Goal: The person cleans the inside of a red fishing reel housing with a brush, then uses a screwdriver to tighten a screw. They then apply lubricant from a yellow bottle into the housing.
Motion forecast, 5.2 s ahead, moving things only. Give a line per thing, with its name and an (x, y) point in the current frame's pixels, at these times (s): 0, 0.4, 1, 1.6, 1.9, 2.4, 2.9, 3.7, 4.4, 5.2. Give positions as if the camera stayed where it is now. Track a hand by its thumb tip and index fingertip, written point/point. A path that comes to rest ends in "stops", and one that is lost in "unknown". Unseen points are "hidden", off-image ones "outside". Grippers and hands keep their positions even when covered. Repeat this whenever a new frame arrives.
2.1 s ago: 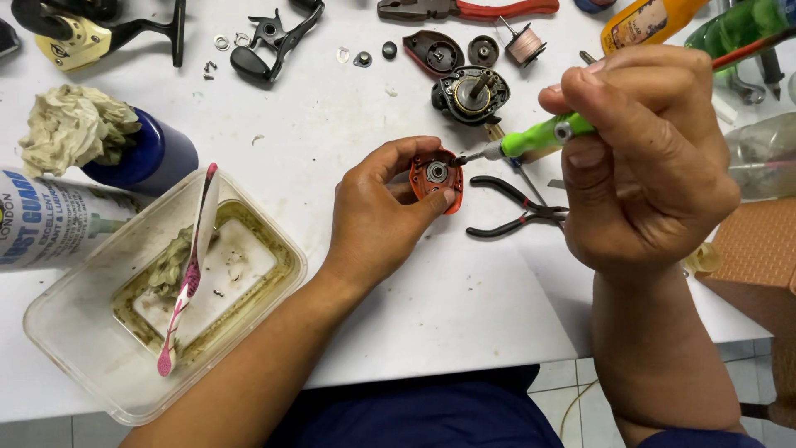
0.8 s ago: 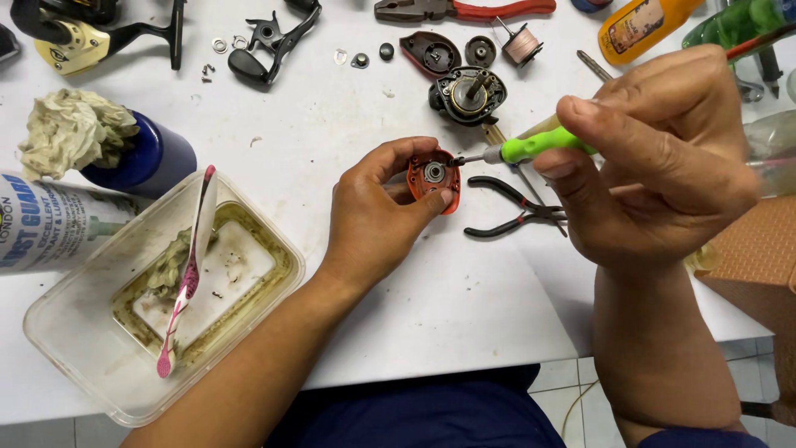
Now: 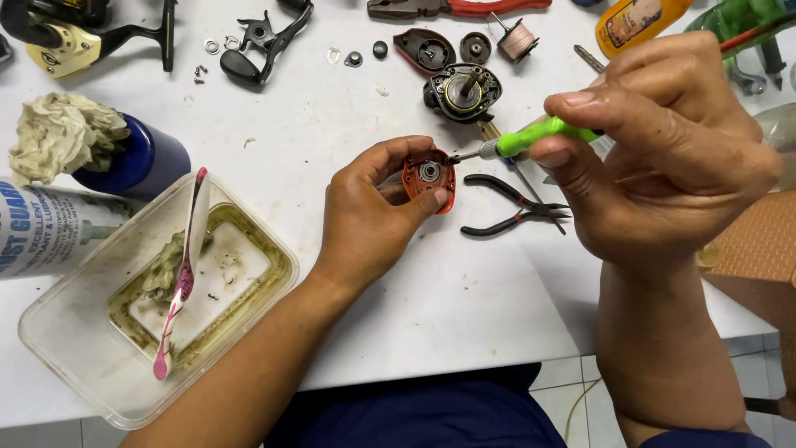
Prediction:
red fishing reel housing: (429, 179) (429, 176) (412, 154) (410, 150) (418, 150) (421, 151) (459, 181) (483, 206) (472, 207) (477, 212)
green-handled screwdriver: (510, 144) (546, 133) (305, 261) (716, 229) (680, 157) (648, 141) stops
thin red paintbrush: (746, 37) (746, 37) (746, 37) (746, 37) (746, 37) (746, 37) (672, 75) (644, 203) (535, 250) (546, 245)
left hand: (445, 198)/(431, 145) (446, 186)/(427, 138) (428, 181)/(401, 114) (451, 178)/(399, 109) (456, 180)/(406, 112) (461, 186)/(409, 110) (492, 235)/(449, 136) (516, 262)/(478, 176) stops
right hand: (540, 140)/(568, 99) (670, 121)/(697, 65) (331, 286)/(355, 263) (729, 269)/(766, 282) (699, 182)/(729, 195) (669, 162)/(692, 154) (623, 82)/(625, 79) (701, 246)/(705, 209) (538, 295)/(566, 267) (548, 293)/(572, 264)

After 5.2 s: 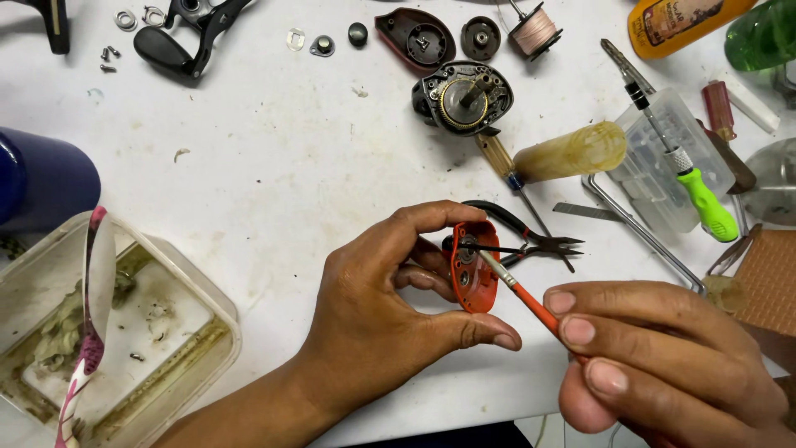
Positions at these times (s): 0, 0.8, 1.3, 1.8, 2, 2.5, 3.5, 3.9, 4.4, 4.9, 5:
red fishing reel housing: (474, 265) (476, 258) (474, 256) (476, 258) (477, 258) (481, 260) (454, 233) (442, 228) (440, 232) (458, 258) (464, 264)
thin red paintbrush: (572, 342) (607, 353) (659, 332) (624, 363) (637, 360) (640, 347) outside outside (698, 50) stops
yellow lubricant bottle with black nozzle: (684, 19) (684, 19) (684, 19) (684, 19) (684, 19) (684, 19) (684, 19) (684, 19) (684, 19) outside outside
left hand: (517, 343)/(476, 215) (521, 344)/(479, 213) (517, 339)/(477, 211) (518, 339)/(480, 211) (519, 337)/(481, 211) (519, 341)/(483, 214) (507, 323)/(439, 183) (503, 317)/(428, 175) (499, 326)/(427, 182) (513, 372)/(451, 200) (516, 378)/(452, 204)
right hand: (560, 374)/(599, 350) (585, 380)/(617, 339) (649, 363)/(647, 320) (584, 388)/(611, 336) (577, 375)/(610, 328) (605, 365)/(619, 321) outside outside outside outside outside

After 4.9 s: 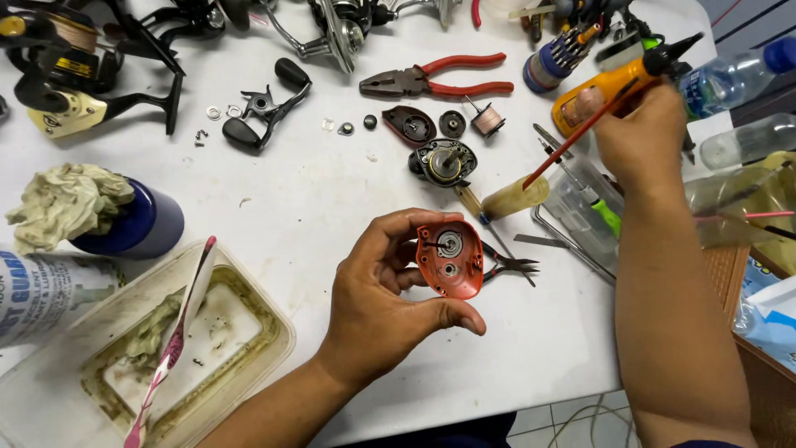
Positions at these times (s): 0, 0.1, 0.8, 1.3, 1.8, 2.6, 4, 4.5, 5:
red fishing reel housing: (449, 258) (453, 260) (436, 250) (426, 240) (425, 245) (415, 235) stops
yellow lubricant bottle with black nozzle: (612, 90) (651, 73) (560, 241) (558, 247) (546, 251) (518, 259) (529, 269) (568, 258) (545, 272)
left hand: (488, 328)/(442, 222) (491, 330)/(443, 225) (450, 326)/(429, 203) (426, 305)/(420, 191) (443, 324)/(413, 195) (452, 302)/(400, 197) (456, 298)/(405, 201) (436, 297)/(398, 189) (450, 305)/(401, 196)
right hand: (585, 91)/(608, 78) (623, 70)/(659, 70) (558, 285)/(580, 201) (556, 290)/(583, 215) (549, 289)/(566, 222) (532, 294)/(530, 230) (538, 299)/(538, 234) (571, 296)/(582, 226) (547, 307)/(549, 237)

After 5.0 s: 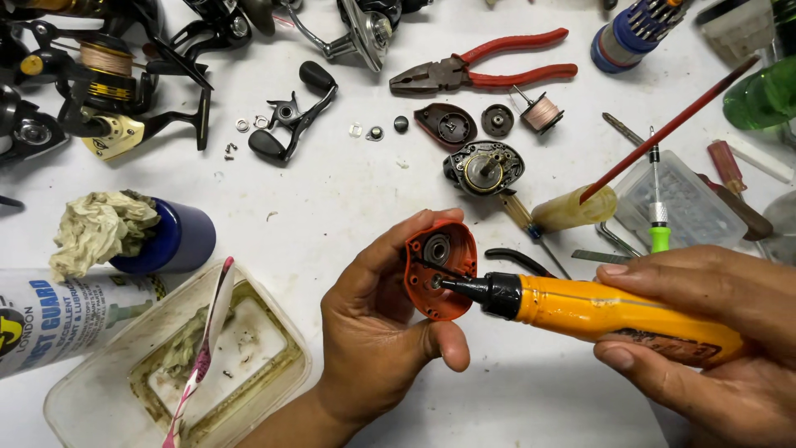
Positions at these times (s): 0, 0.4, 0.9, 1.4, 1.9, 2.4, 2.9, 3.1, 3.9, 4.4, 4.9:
red fishing reel housing: (440, 269) (445, 269) (442, 272) (441, 280) (450, 288) (459, 297) (441, 298) (443, 293) (455, 294) (433, 280) (432, 282)
yellow lubricant bottle with black nozzle: (603, 314) (591, 315) (654, 295) (716, 261) outside (781, 85) outside outside (627, 279) (613, 294) (595, 293)
left hand: (473, 353)/(420, 218) (485, 349)/(426, 220) (458, 361)/(423, 215) (441, 359)/(443, 210) (413, 368)/(458, 225) (506, 380)/(471, 235) (497, 366)/(453, 236) (499, 358)/(453, 239) (466, 311)/(468, 234) (459, 304)/(452, 259) (462, 303)/(454, 262)
right hand: (606, 354)/(612, 267) (595, 353)/(603, 268) (661, 335)/(671, 247) (761, 314)/(740, 213) outside (743, 100)/outside outside outside (628, 318)/(653, 241) (618, 334)/(626, 263) (610, 337)/(607, 268)

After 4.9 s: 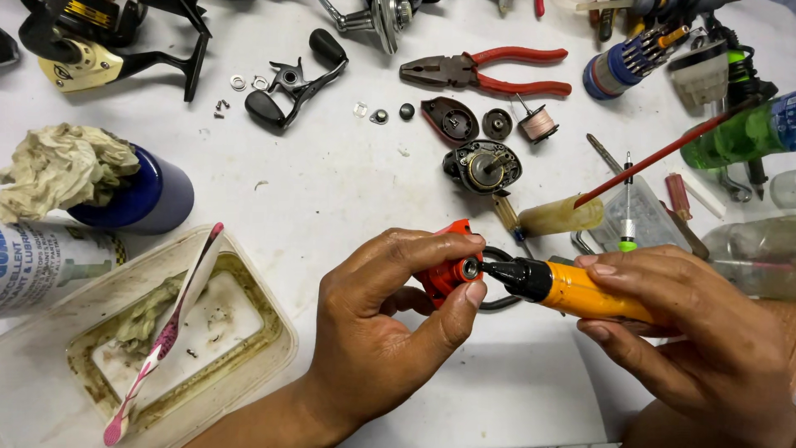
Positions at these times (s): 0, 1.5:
red fishing reel housing: (450, 264) (464, 279)

